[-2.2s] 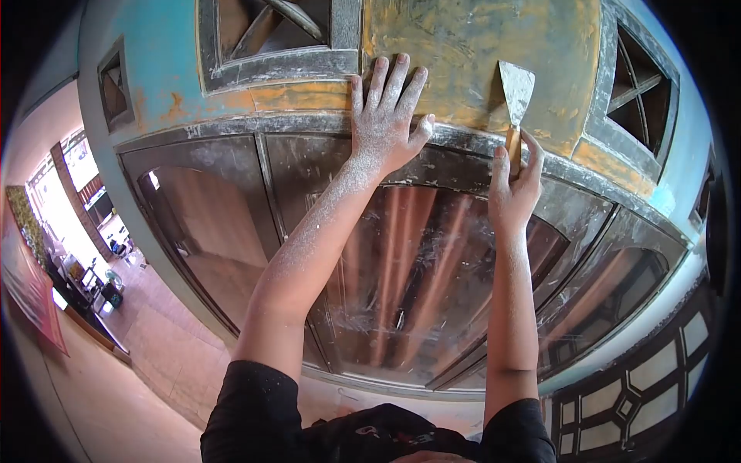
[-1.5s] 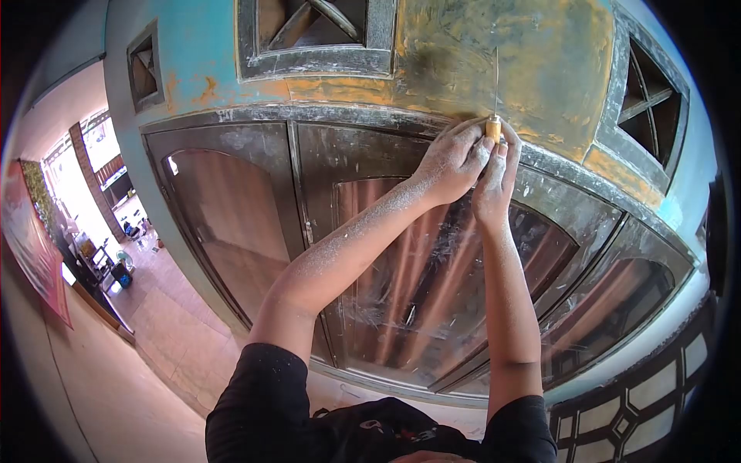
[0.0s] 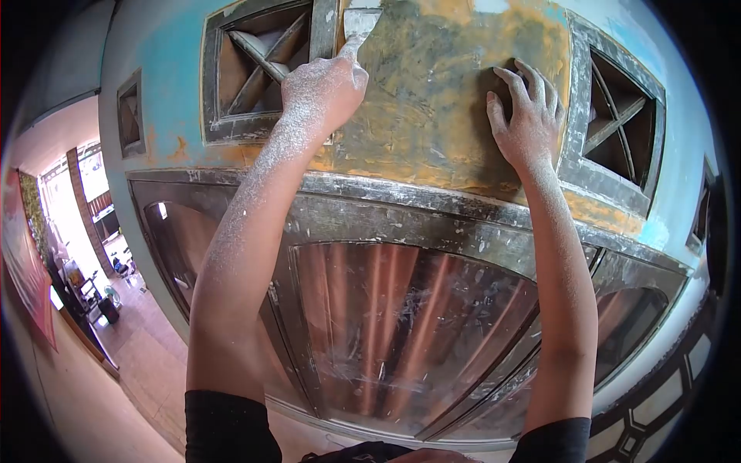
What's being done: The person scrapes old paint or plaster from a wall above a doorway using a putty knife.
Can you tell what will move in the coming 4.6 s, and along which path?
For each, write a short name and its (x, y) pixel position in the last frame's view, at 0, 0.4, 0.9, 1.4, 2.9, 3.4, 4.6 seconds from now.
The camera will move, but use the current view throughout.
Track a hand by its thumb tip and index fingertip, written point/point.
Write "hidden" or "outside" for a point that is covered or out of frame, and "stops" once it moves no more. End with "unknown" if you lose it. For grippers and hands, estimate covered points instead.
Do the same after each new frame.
putty knife with yellow wooden handle: (354, 39) (358, 37) (356, 36) (356, 34) (356, 38) (326, 25) (323, 22)
left hand: (353, 70)/(349, 42) (362, 69)/(353, 46) (359, 64)/(349, 45) (358, 57)/(347, 46) (354, 68)/(349, 40) (302, 46)/(312, 28) (300, 40)/(311, 23)

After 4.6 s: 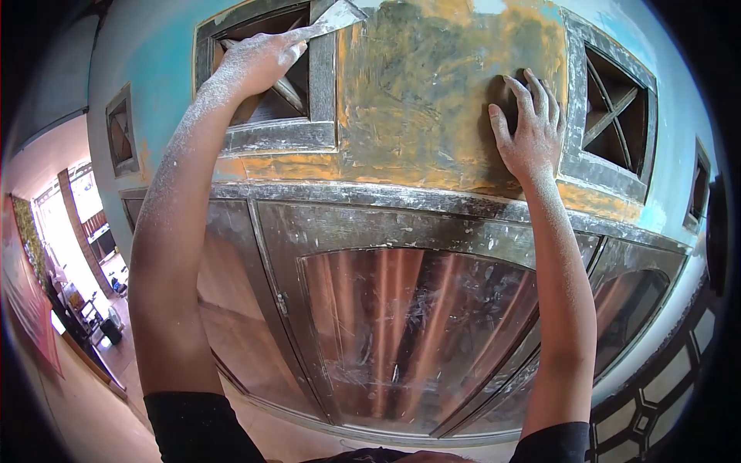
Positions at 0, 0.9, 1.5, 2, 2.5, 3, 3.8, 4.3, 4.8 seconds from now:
putty knife with yellow wooden handle: (322, 27) (399, 46) (420, 23) (418, 12) (438, 10) hidden hidden hidden outside
left hand: (299, 46)/(309, 28) (431, 84)/(398, 50) (378, 90)/(370, 53) (379, 100)/(369, 55) stops
right hand: (494, 106)/(509, 75) (443, 116)/(447, 69) (437, 49)/(434, 32) (442, 29)/(445, 18) (460, 22)/(459, 9) (459, 4)/outside outside outside outside

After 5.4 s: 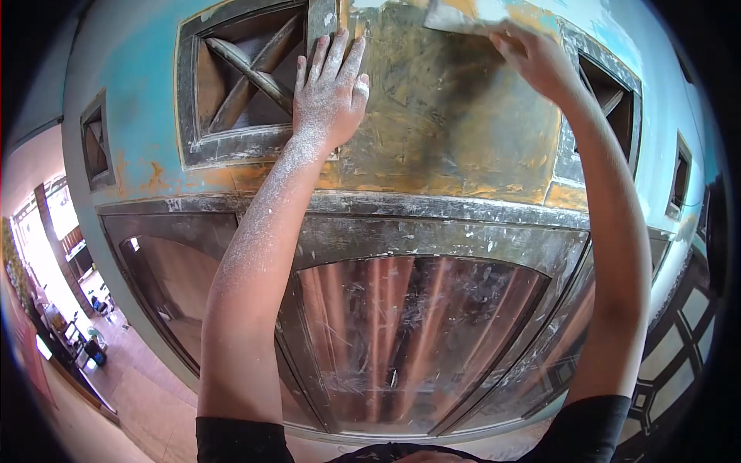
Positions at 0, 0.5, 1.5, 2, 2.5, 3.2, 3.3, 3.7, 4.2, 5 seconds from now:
putty knife with yellow wooden handle: (471, 24) (471, 51) (508, 81) (448, 58) (359, 31) (347, 39) (348, 41) (356, 51) (337, 40) (350, 41)
left hand: (361, 76)/(359, 38) (360, 77)/(359, 37) (446, 72)/(444, 32) (467, 82)/(466, 65) (358, 56)/(340, 26) (342, 75)/(326, 37) (344, 80)/(324, 35) (354, 92)/(337, 59) (333, 73)/(316, 60) (352, 71)/(335, 64)
right hand: (496, 43)/(490, 28) (488, 74)/(486, 60) (510, 110)/(517, 94) (457, 115)/(463, 64) (507, 89)/(521, 54) (499, 92)/(511, 55) (499, 93)/(509, 56) (496, 97)/(503, 62) stops

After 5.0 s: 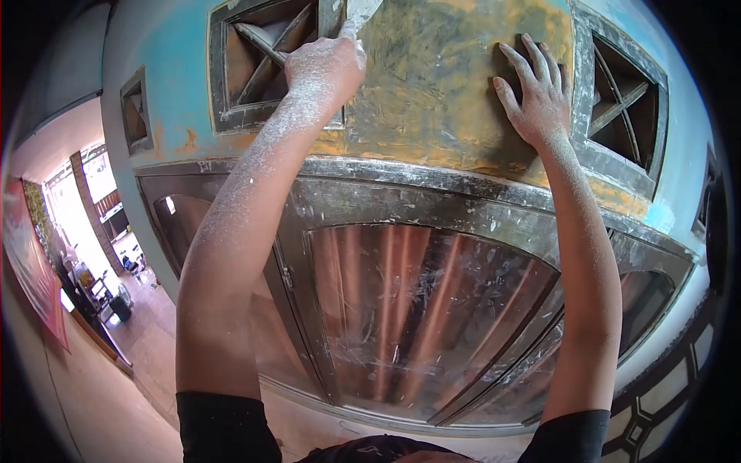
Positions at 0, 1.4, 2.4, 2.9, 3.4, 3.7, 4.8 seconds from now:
putty knife with yellow wooden handle: (353, 24) outside outside outside hidden hidden (402, 24)
left hand: (354, 50)/(342, 45) (279, 10)/outside outside outside outside outside (402, 56)/(392, 28)
right hand: (499, 77)/(504, 43) (503, 85)/(509, 50) (502, 83)/(509, 49) (477, 47)/(486, 9) unknown

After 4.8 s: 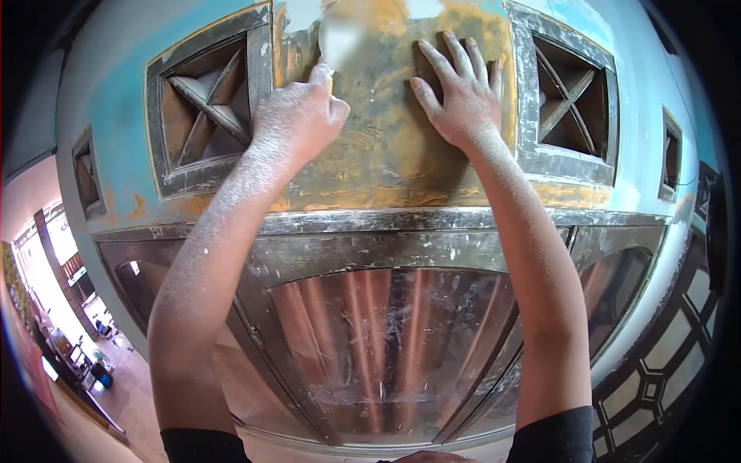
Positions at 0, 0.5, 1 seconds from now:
putty knife with yellow wooden handle: (331, 61) (425, 69) (455, 86)
left hand: (333, 97)/(321, 67) (434, 106)/(409, 67) (394, 63)/(393, 35)
right hand: (415, 80)/(423, 40) (421, 145)/(438, 90) (442, 124)/(455, 94)

